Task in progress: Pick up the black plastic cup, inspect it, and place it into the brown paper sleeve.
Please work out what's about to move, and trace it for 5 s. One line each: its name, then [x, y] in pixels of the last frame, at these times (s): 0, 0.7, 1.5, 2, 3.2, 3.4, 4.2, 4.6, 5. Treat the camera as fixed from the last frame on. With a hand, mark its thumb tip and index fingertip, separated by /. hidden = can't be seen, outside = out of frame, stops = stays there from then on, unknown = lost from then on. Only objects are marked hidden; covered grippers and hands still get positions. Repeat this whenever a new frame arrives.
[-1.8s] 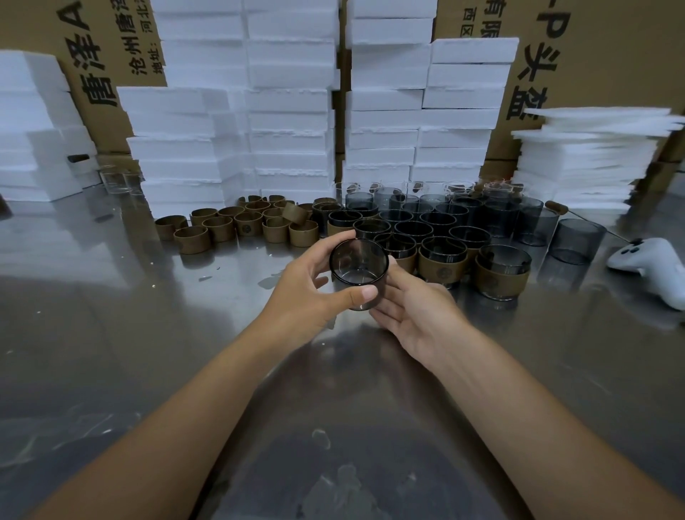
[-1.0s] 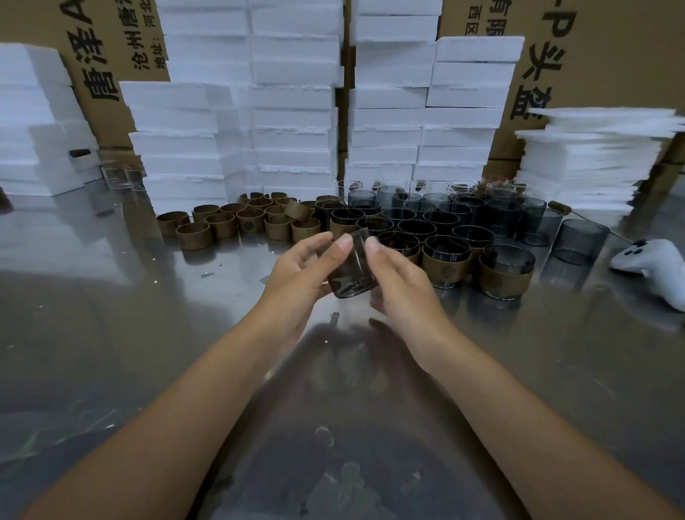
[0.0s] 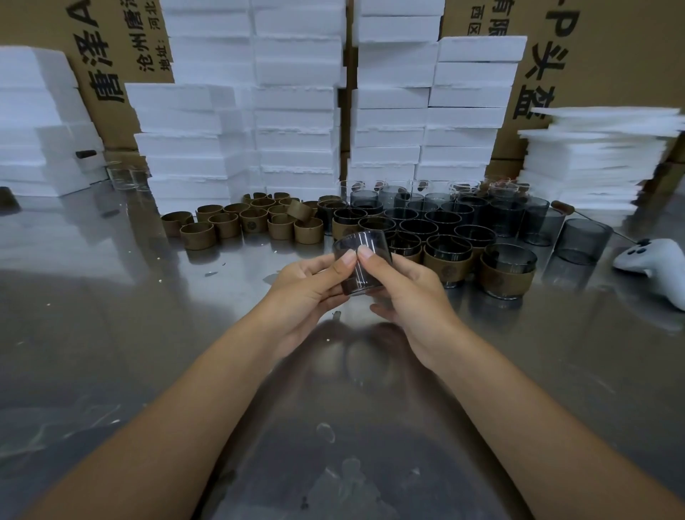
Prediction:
left hand: [356, 258]/[368, 261] [342, 253]/[366, 255] [353, 249]/[365, 256] [350, 252]/[364, 252] [357, 248]/[374, 253] [347, 244]/[375, 245] [361, 258]/[359, 249] [345, 250]/[361, 252] [360, 261]/[366, 256]
right hand: [357, 246]/[349, 251] [369, 242]/[354, 249] [362, 245]/[367, 241] [368, 243]/[356, 251] [359, 247]/[353, 250] [373, 243]/[354, 244] [362, 247]/[358, 248] [382, 240]/[363, 235] [364, 247]/[366, 241]

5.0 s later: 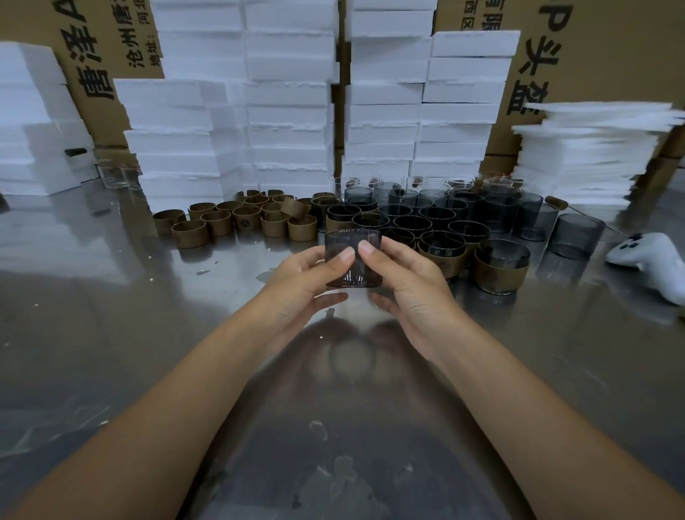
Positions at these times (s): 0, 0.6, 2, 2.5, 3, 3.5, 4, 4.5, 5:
dark translucent cup: [353, 257] [352, 255] [369, 245] [349, 264] [359, 257] [369, 260] [358, 275] stops
brown paper sleeve: [189, 234] [189, 234] [189, 234] [184, 228] [234, 214] [345, 222] [350, 233] [362, 238] [361, 239]
left hand: [352, 257]/[359, 253] [350, 233]/[352, 233] [299, 235]/[297, 231] [203, 243]/[193, 223] [254, 217]/[259, 211] [333, 235]/[339, 229] [365, 247]/[350, 226] [381, 266]/[355, 209] [378, 265]/[359, 210]
right hand: [356, 244]/[358, 238] [370, 238]/[362, 235] [368, 251]/[361, 255] [351, 267]/[354, 258] [359, 258]/[359, 255] [377, 244]/[358, 254] [362, 254]/[345, 263] [376, 240]/[359, 244] [387, 220]/[342, 242]

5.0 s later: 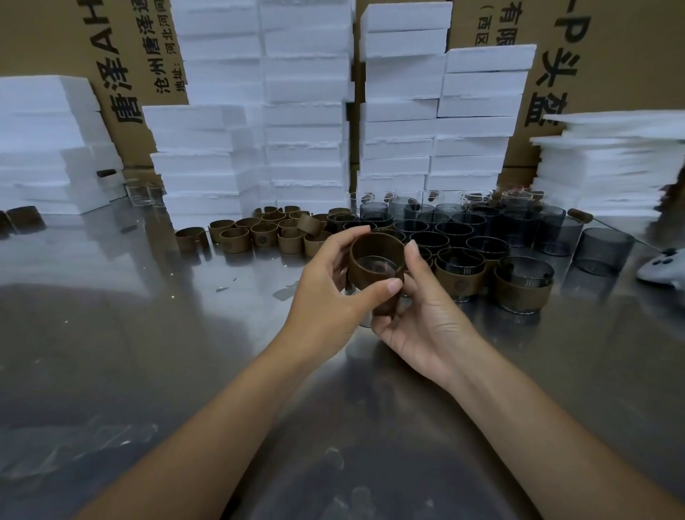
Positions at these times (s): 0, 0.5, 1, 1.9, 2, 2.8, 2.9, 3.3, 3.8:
dark translucent cup: [377, 291] [379, 282] [383, 277] [381, 266] [379, 264] [378, 259] [374, 262] [392, 261] [376, 261]
brown paper sleeve: [378, 264] [383, 258] [386, 259] [382, 263] [380, 262] [376, 265] [369, 267] [387, 250] [376, 261]
left hand: [395, 285]/[375, 231] [387, 255]/[371, 234] [378, 261]/[398, 264] [366, 258]/[383, 264] [360, 260]/[383, 266] [356, 253]/[374, 257] [351, 255]/[371, 256] [366, 270]/[364, 241] [358, 261]/[361, 251]
right hand: [404, 241]/[357, 261] [396, 252]/[377, 253] [400, 255]/[383, 261] [419, 245]/[371, 260] [417, 246]/[370, 259] [401, 253]/[370, 267] [397, 255]/[362, 275] [414, 241]/[382, 243] [383, 266]/[393, 224]

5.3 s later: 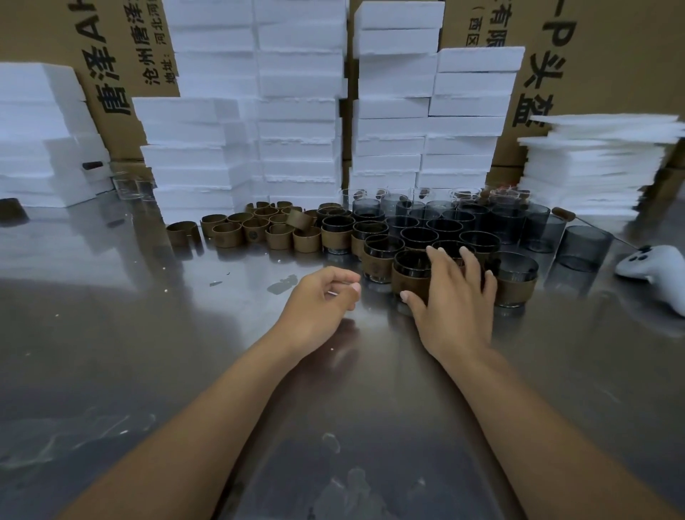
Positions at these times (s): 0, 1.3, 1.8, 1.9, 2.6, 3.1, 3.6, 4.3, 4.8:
dark translucent cup: [583, 249] [582, 251] [580, 213] [571, 195] [383, 279] [394, 286] [403, 286] [391, 287] [396, 289]
left hand: [358, 280]/[364, 275] [352, 296]/[362, 292] [347, 280]/[356, 279] [348, 281]/[356, 278] [349, 254]/[369, 249] [354, 254]/[368, 228] [375, 275]/[383, 249] [373, 258]/[384, 242] [382, 265]/[400, 257]
right hand: [405, 286]/[431, 241] [566, 255]/[578, 243] [550, 220]/[575, 202] [525, 208]/[574, 155] [344, 293]/[365, 258] [357, 284]/[385, 258] [368, 279]/[392, 262] [345, 301]/[365, 259] [352, 291]/[378, 262]

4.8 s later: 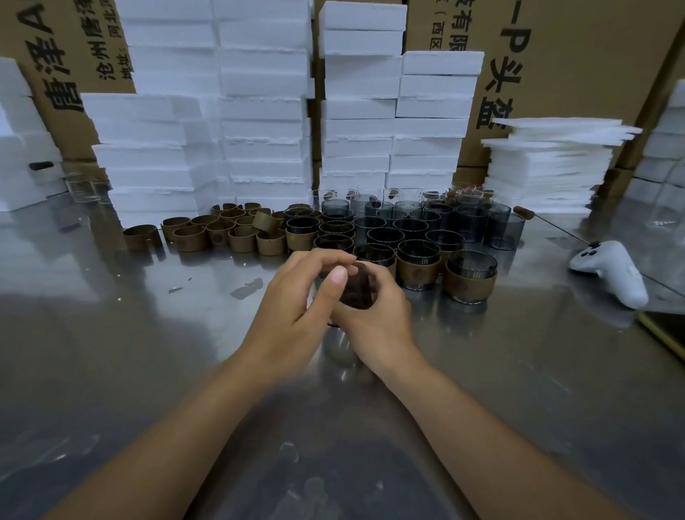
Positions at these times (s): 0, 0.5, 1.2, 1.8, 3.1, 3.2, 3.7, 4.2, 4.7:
dark translucent cup: [348, 292] [357, 289] [340, 293] [351, 291] [341, 293] [343, 293] [338, 290] [320, 279] [329, 283]
left hand: [340, 267]/[359, 258] [329, 265]/[338, 257] [339, 274]/[346, 249] [339, 270]/[350, 264] [341, 273]/[354, 260] [336, 270]/[350, 259] [357, 287]/[335, 254] [337, 283]/[314, 243] [353, 292]/[327, 244]
right hand: [315, 294]/[342, 263] [325, 279]/[358, 255] [310, 306]/[328, 263] [318, 293]/[351, 262] [311, 300]/[335, 265] [311, 299]/[337, 266] [309, 301]/[337, 261] [308, 306]/[333, 256] [353, 273]/[340, 271]

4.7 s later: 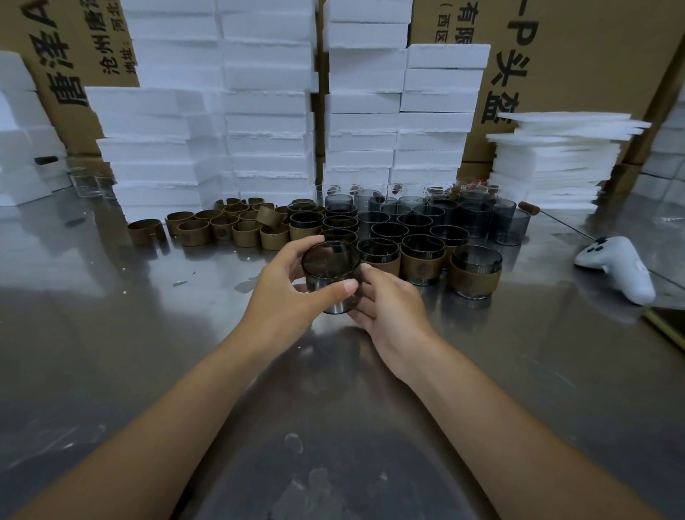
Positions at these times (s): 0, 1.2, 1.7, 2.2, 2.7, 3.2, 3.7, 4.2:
left hand: [357, 286]/[331, 238] [357, 290]/[336, 233] [353, 281]/[337, 232] [352, 289]/[332, 232] [357, 291]/[336, 231] [348, 280]/[330, 225] [343, 252]/[325, 243] [346, 265]/[341, 267]
right hand: [357, 268]/[344, 265] [361, 256]/[341, 273] [359, 252]/[326, 263] [358, 254]/[316, 297] [362, 258]/[339, 258] [359, 250]/[319, 264] [345, 247]/[333, 250] [345, 255]/[343, 252]

